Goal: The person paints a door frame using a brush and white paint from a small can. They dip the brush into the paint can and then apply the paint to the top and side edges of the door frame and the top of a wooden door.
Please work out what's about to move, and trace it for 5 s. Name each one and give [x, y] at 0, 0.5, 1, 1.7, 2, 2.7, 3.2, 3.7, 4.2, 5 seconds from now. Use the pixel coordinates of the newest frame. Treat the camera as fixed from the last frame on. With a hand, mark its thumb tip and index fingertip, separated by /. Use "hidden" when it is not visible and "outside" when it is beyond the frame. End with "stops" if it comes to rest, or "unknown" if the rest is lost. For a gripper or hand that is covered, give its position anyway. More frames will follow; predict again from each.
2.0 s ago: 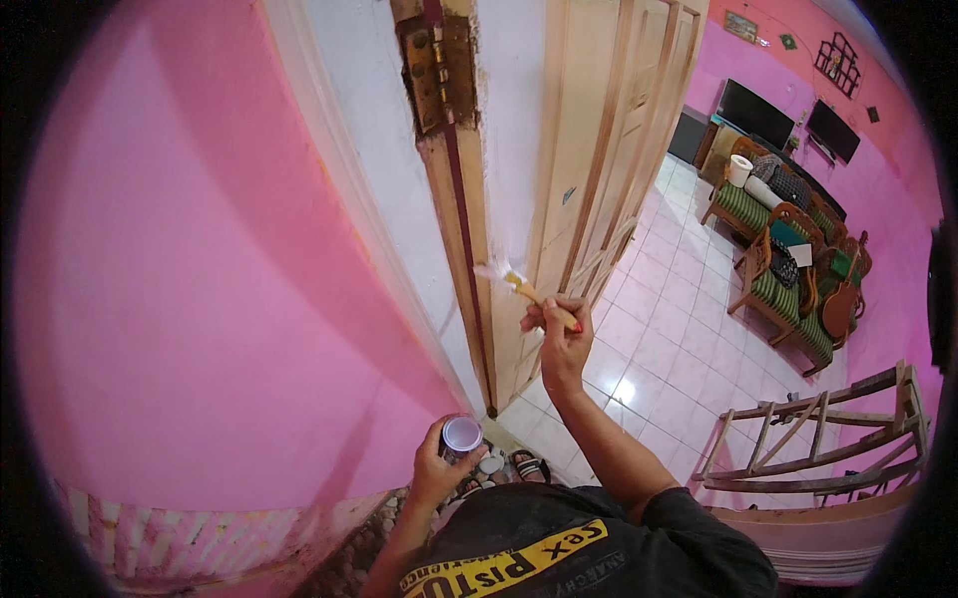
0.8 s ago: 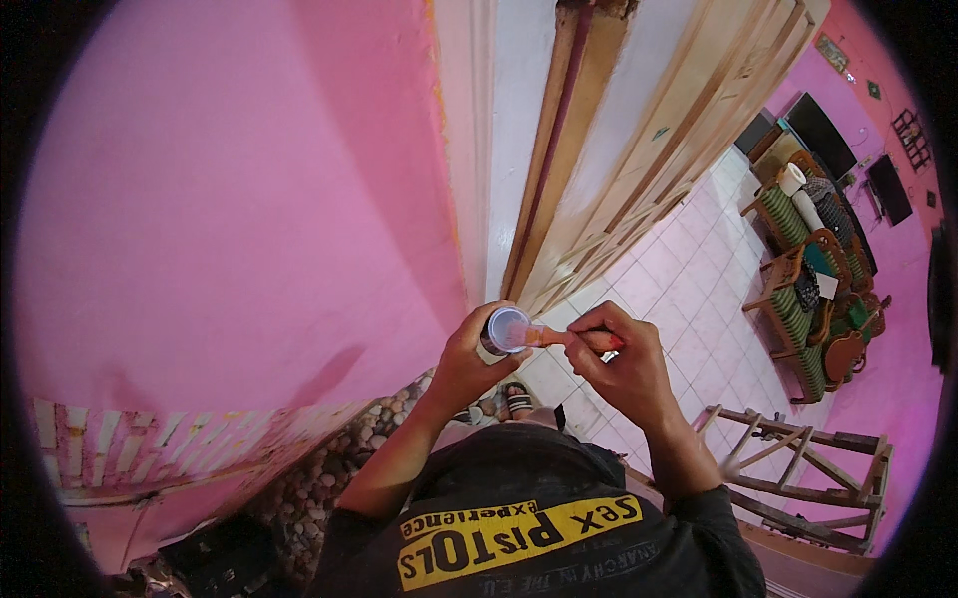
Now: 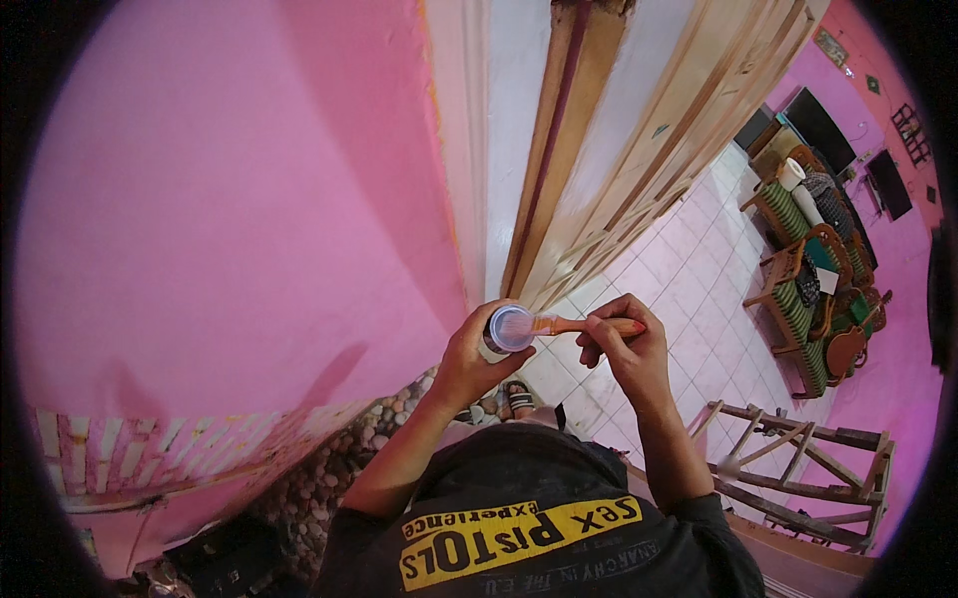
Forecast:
small paint can: [507, 332] [532, 295] [521, 302] [491, 335] [485, 342] [478, 345] [475, 352] stops
wooden-handled paintbrush with red tip: [570, 324] [589, 301] [613, 252] [607, 237] [623, 238] [618, 231] [629, 227] [656, 199] [684, 153] [639, 187]
left hand: [532, 351]/[513, 303] [554, 317]/[534, 266] [546, 324]/[523, 278] [515, 353]/[494, 310] [509, 360]/[485, 319] [504, 364]/[482, 322] [500, 366]/[476, 326] stops
right hand: [588, 322]/[589, 321] [629, 307]/[612, 302] [632, 262]/[627, 259] [618, 237]/[613, 239] [636, 243]/[632, 242] [633, 235]/[628, 236] [641, 231]/[638, 233] [669, 204]/[667, 205] [710, 166]/[705, 166] [651, 186]/[651, 190]

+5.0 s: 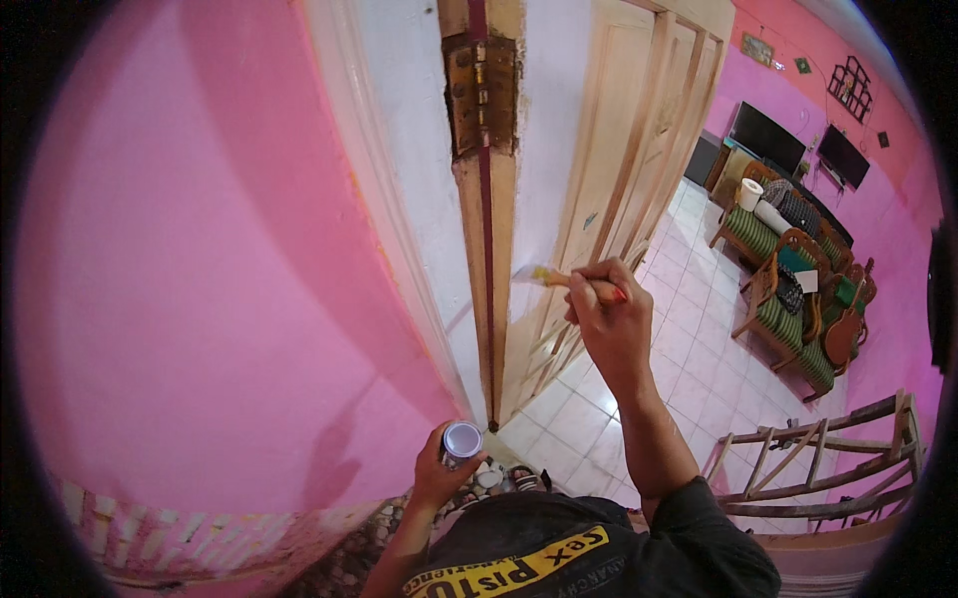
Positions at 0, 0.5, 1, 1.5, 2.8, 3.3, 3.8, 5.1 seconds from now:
small paint can: [460, 443] [457, 448] [451, 453] [438, 462] [452, 458] [457, 450] [460, 451] [503, 424]
wooden-handled paintbrush with red tip: [569, 281] [579, 299] [614, 167] [593, 95] [559, 338] [564, 343] [562, 340] [545, 419]
left hand: [485, 455]/[458, 424] [483, 459]/[455, 428] [474, 469]/[452, 435] [458, 479]/[440, 446] [478, 470]/[454, 437] [482, 464]/[459, 430] [485, 465]/[464, 430] [522, 440]/[506, 401]
right hand: [578, 278]/[580, 281] [589, 294]/[589, 298] [641, 165]/[636, 174] [617, 94]/[607, 107] [559, 340]/[560, 336] [567, 341]/[568, 338] [566, 341]/[566, 340] [545, 424]/[553, 416]

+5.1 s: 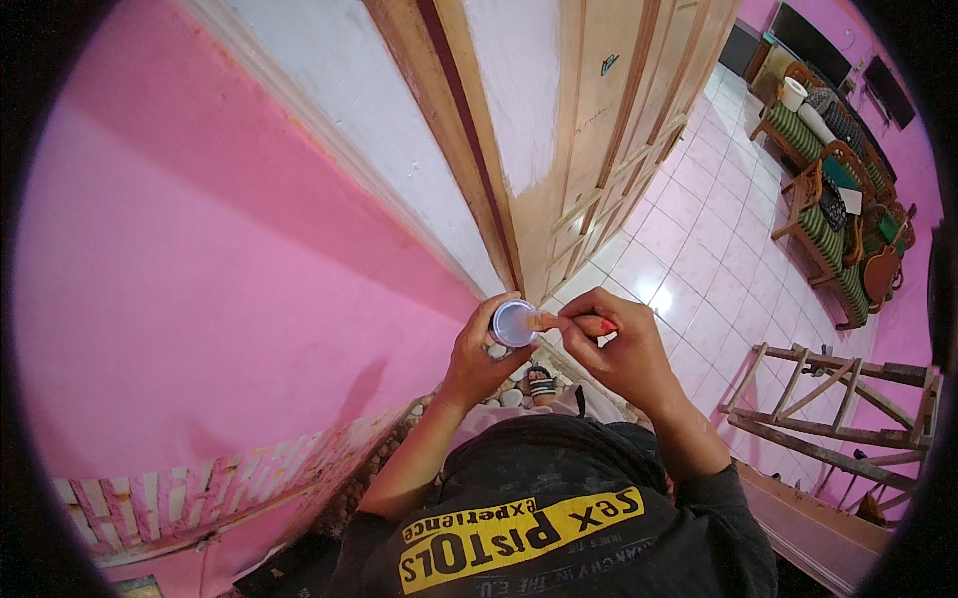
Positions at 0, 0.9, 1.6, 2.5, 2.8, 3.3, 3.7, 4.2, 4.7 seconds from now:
small paint can: [512, 324] [520, 319] [525, 295] [509, 299] [492, 323] [487, 337] [484, 345] stops
wooden-handled paintbrush with red tip: [558, 323] [560, 330] [586, 291] [595, 230] [594, 195] [595, 190] [590, 203] [596, 188] [597, 185]
left hand: [536, 345]/[516, 295] [540, 341]/[520, 292] [549, 319]/[525, 270] [534, 315]/[512, 278] [519, 337]/[493, 296] [515, 352]/[488, 309] [511, 361]/[484, 318] stops
right hand: [558, 330]/[570, 320] [569, 347]/[567, 328] [621, 284]/[611, 291] [617, 228]/[611, 237] [612, 194]/[607, 201] [607, 191]/[603, 199] [599, 200]/[596, 209] [604, 183]/[603, 193] [601, 187]/[604, 190]

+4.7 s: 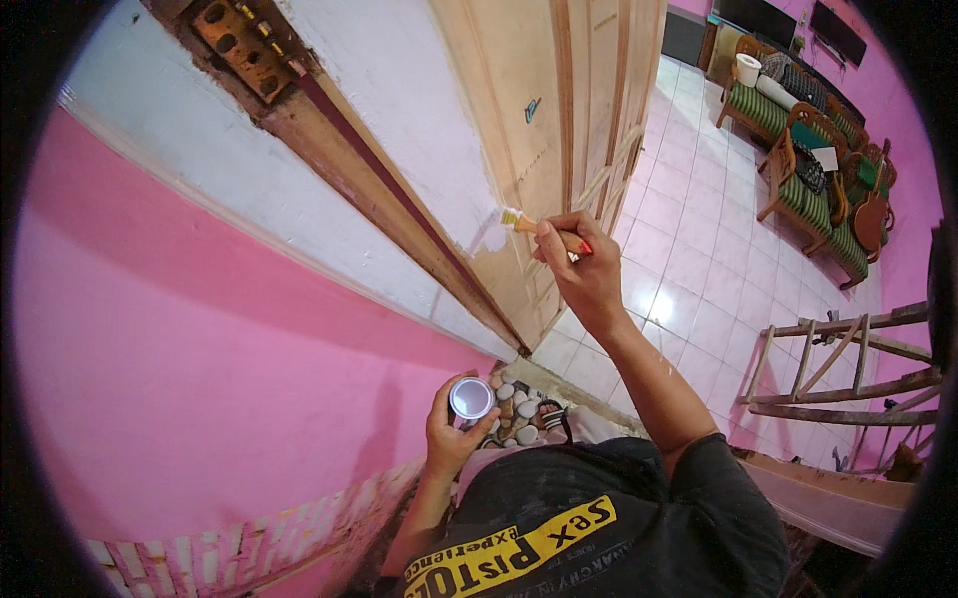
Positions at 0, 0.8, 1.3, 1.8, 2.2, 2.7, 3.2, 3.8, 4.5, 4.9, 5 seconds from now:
wooden-handled paintbrush with red tip: [542, 230] [542, 263] [539, 240] [532, 217] [530, 213] [526, 200] [528, 191] [527, 143] [539, 140] [540, 106] [538, 146]
right hand: [545, 232]/[550, 233] [545, 273]/[551, 261] [544, 254]/[552, 242] [535, 229]/[544, 218] [530, 221]/[540, 213] [528, 209]/[536, 200] [528, 198]/[538, 189] [526, 157]/[540, 144] [540, 144]/[558, 134] [539, 119]/[559, 109] [540, 146]/[555, 135]

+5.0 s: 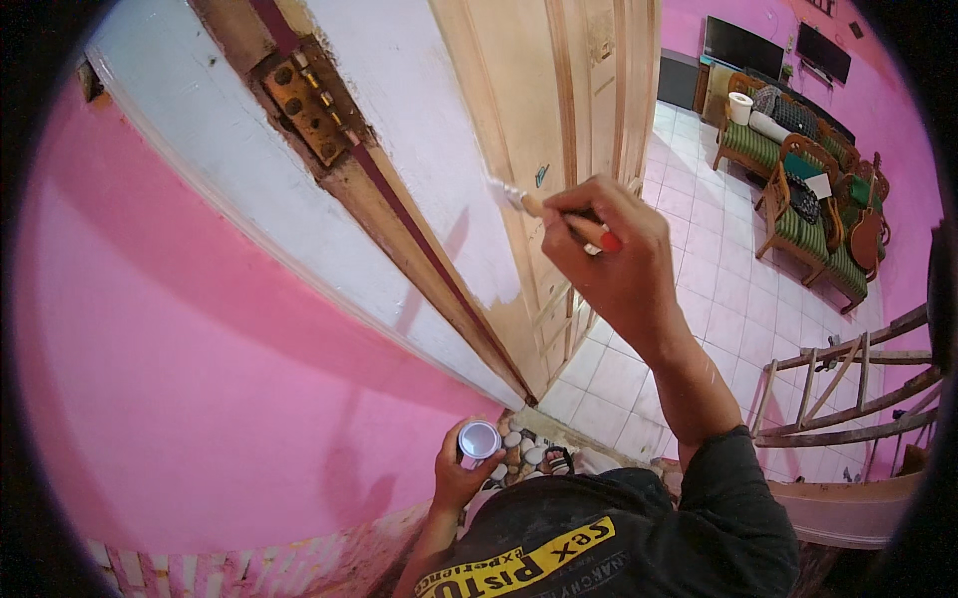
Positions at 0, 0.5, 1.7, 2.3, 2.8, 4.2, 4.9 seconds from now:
small paint can: [477, 441] [478, 443] hidden [478, 441] [477, 443] [501, 401] [503, 395]
wooden-handled paintbrush with red tip: [549, 214] [566, 209] [546, 141] [524, 6] [544, 160] [520, 402] [550, 375]
right hand: [551, 213]/[563, 205] [571, 222]/[576, 206] [550, 153]/[552, 140] [541, 51]/[541, 15] [556, 166]/[551, 150] [538, 411]/[529, 401] [563, 360]/[559, 365]

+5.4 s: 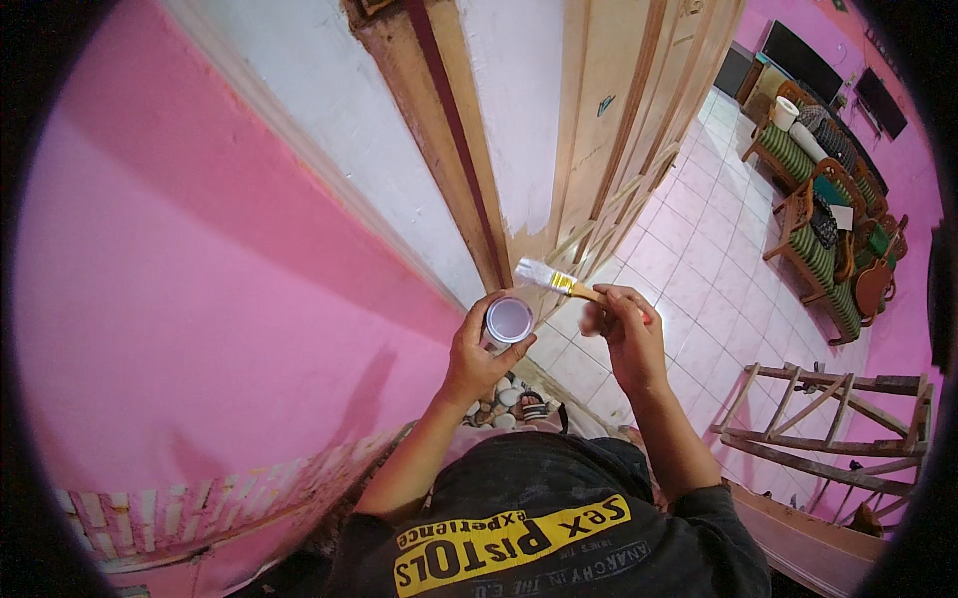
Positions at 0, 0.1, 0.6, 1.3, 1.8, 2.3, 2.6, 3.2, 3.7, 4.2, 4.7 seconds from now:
small paint can: [507, 321] [502, 324] [481, 354] [456, 383] [431, 390] [413, 395] [404, 395] [393, 401] [397, 393] [412, 389] [415, 386]
wooden-handled paintbrush with red tip: [584, 292] [582, 282] [579, 243] [569, 272] [576, 260] [584, 259] [577, 243] [590, 248] [564, 277] [556, 274] [552, 277]
left hand: [530, 340]/[507, 294] [528, 342]/[504, 297] [508, 368]/[479, 328] [482, 397]/[456, 355] [456, 405]/[433, 362] [438, 413]/[420, 368] [429, 417]/[411, 369] [416, 421]/[403, 377] [420, 413]/[403, 370] [433, 408]/[416, 363] [436, 406]/[419, 360]
right hand: [615, 291]/[596, 290] [611, 281]/[594, 280] [599, 246]/[582, 246] [590, 270]/[579, 271] [603, 261]/[590, 261] [607, 258]/[597, 262] [595, 247]/[585, 246] [610, 247]/[602, 251] [582, 273]/[575, 280] [573, 273]/[567, 278] [566, 274]/[560, 278]

